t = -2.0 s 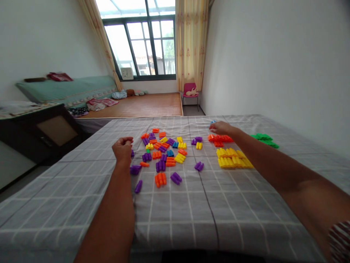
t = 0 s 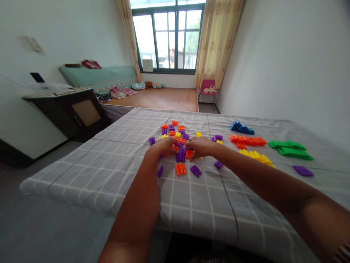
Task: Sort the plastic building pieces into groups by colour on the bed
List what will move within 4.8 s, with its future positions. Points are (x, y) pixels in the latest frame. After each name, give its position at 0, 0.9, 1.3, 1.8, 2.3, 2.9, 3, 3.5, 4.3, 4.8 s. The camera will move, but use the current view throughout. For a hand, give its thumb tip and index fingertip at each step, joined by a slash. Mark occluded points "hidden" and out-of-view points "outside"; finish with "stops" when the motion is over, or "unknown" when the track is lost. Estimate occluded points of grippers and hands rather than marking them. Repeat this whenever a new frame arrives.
orange building piece: (190, 154) (257, 134) (253, 143) (249, 145) hidden hidden hidden hidden hidden hidden
orange building piece: (176, 148) (200, 136) (228, 142) (230, 142) (236, 143) hidden hidden hidden hidden hidden
orange building piece: (182, 129) (182, 129) (182, 129) (182, 129) (182, 129) (182, 129) (182, 129) (180, 127) (265, 144) (263, 148)
orange building piece: hidden hidden hidden hidden hidden (166, 126) (168, 130) (170, 133) (182, 122) (238, 130)
left hand: (175, 152)/(178, 147) (198, 140)/(200, 134) (225, 144)/(228, 140) (225, 144)/(228, 143) (222, 139)/(222, 138) (168, 130)/(168, 126) (169, 133)/(170, 129) (170, 137)/(171, 132) (184, 126)/(183, 121) (237, 134)/(239, 128)
right hand: (191, 159)/(188, 150) (257, 138)/(252, 132) (255, 148)/(250, 144) (255, 150)/(256, 148) (255, 141)/(258, 144) (237, 140)/(237, 142) (219, 141)/(219, 142) (177, 128)/(177, 125) (267, 144)/(270, 144) (266, 143)/(265, 145)

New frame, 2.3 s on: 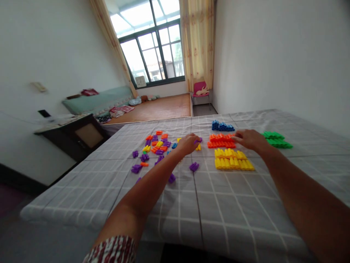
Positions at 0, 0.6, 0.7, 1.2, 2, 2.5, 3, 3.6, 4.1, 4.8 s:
orange building piece: (164, 136) (164, 136) (164, 136) (161, 137) (242, 140) (239, 145) (239, 145) (239, 145) hidden hidden
orange building piece: hidden (150, 138) (152, 141) (154, 144) (160, 132) (214, 130) (215, 133) (215, 135) hidden hidden
left hand: (197, 143)/(199, 141) (152, 141)/(153, 138) (153, 144)/(155, 140) (154, 148)/(155, 143) (162, 136)/(163, 131) (213, 135)/(215, 128) (213, 136)/(217, 131) (178, 130)/(178, 127) (151, 154)/(156, 148) (147, 157)/(156, 153)
right hand: (231, 139)/(235, 141) (208, 142)/(211, 143) (190, 146)/(193, 146) (156, 138)/(157, 136) (244, 139)/(247, 139) (243, 139)/(245, 140) (242, 137)/(242, 137) (243, 133)/(243, 133) (182, 145)/(181, 145) (158, 136)/(158, 134)

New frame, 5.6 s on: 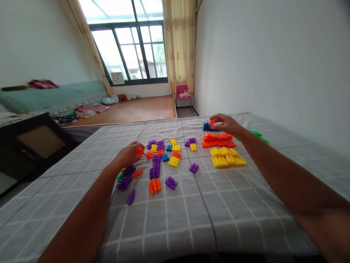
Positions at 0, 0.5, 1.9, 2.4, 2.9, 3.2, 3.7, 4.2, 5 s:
orange building piece: (212, 123) (233, 137) (226, 132) (226, 132) hidden hidden hidden hidden hidden
orange building piece: (140, 151) (183, 135) (214, 134) (213, 129) (209, 134) (209, 134) hidden hidden hidden
orange building piece: (177, 155) (177, 155) (177, 155) (177, 155) (177, 155) (177, 155) (177, 155) (177, 155) (190, 154)
left hand: (140, 156)/(144, 150) (185, 138)/(187, 134) (215, 138)/(216, 132) (214, 132)/(216, 128) (204, 147)/(207, 141) (201, 148)/(202, 143) (178, 141)/(179, 137) (149, 159)/(152, 155) (154, 158)/(153, 155)
right hand: (212, 127)/(210, 122) (235, 142)/(231, 137) (227, 134)/(221, 129) (228, 135)/(223, 130) (231, 130)/(227, 128) (232, 142)/(235, 143) (233, 135)/(237, 138) (208, 140)/(205, 140) (187, 154)/(191, 152)

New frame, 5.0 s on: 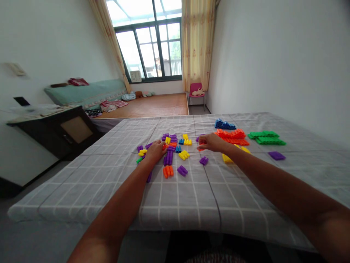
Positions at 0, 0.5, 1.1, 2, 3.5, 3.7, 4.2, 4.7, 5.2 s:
orange three-prong building piece: (168, 172) (168, 172) hidden hidden (163, 156) (165, 157) (163, 157) stops
orange building piece: (201, 148) (236, 132) (235, 133) hidden hidden hidden hidden hidden hidden
orange building piece: (165, 147) (187, 141) (228, 134) hidden hidden hidden hidden hidden hidden
yellow three-prong building piece: (184, 155) (184, 155) hidden hidden (202, 149) (244, 141) (247, 149) (246, 150) hidden
left hand: (167, 148)/(166, 145) (189, 138)/(188, 135) (228, 136)/(228, 138) (216, 134)/(218, 133) (166, 158)/(170, 153) (168, 159)/(172, 155) (185, 158)/(186, 154) (177, 158)/(179, 154) (166, 143)/(171, 141)
right hand: (197, 147)/(202, 146) (235, 132)/(237, 133) (236, 137)/(237, 138) (238, 138)/(235, 136) (208, 153)/(195, 147) (249, 147)/(235, 136) (254, 155)/(246, 149) (244, 155)/(239, 147) (191, 144)/(189, 140)

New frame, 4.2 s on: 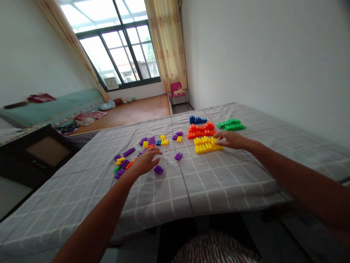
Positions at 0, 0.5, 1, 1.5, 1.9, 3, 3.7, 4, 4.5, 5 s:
yellow building piece: (165, 142) (165, 142) (164, 143) (168, 144) (216, 130) (221, 140) stops
yellow building piece: (145, 144) (145, 144) (146, 147) (142, 149) (142, 149) (214, 136) hidden hidden hidden hidden
left hand: (160, 159)/(162, 155) (153, 160)/(156, 157) (144, 148)/(149, 145) (141, 151)/(146, 149) (141, 150)/(145, 146) (218, 139)/(215, 134) (200, 134)/(197, 134) (151, 150)/(152, 149) (131, 168)/(137, 161) (140, 160)/(139, 161)
right hand: (218, 143)/(213, 140) (211, 145)/(207, 139) (167, 144)/(165, 141) (170, 149)/(164, 144) (217, 133)/(215, 129) (226, 134)/(222, 132) (223, 132)/(222, 129) (227, 133)/(223, 131) (181, 146)/(178, 145) (162, 142)/(159, 141)

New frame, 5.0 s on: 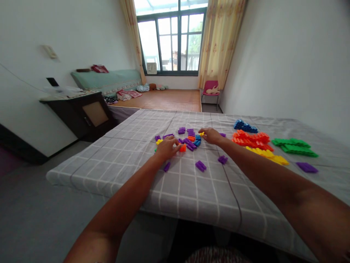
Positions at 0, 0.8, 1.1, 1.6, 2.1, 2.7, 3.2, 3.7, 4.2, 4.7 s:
orange three-prong building piece: (182, 148) (191, 145) (247, 124) (251, 132) hidden hidden hidden hidden hidden hidden
long purple building piece: (168, 136) (168, 136) (168, 136) (168, 136) (168, 136) (168, 136) (168, 136) (170, 136) (184, 130) (217, 135)
left hand: (182, 147)/(179, 147) (177, 144)/(178, 142) (177, 144)/(178, 143) (176, 145)/(177, 144) (177, 146)/(177, 145) (167, 139)/(170, 137) (165, 142)/(170, 140) (167, 138)/(170, 135) (184, 134)/(186, 129) (221, 142)/(213, 137)
right hand: (203, 136)/(199, 134) (190, 150)/(185, 145) (246, 129)/(240, 123) (255, 135)/(247, 128) (256, 142)/(248, 138) (213, 138)/(208, 137) (189, 135)/(187, 129) (196, 138)/(195, 136) (201, 135)/(198, 131) (223, 134)/(219, 130)

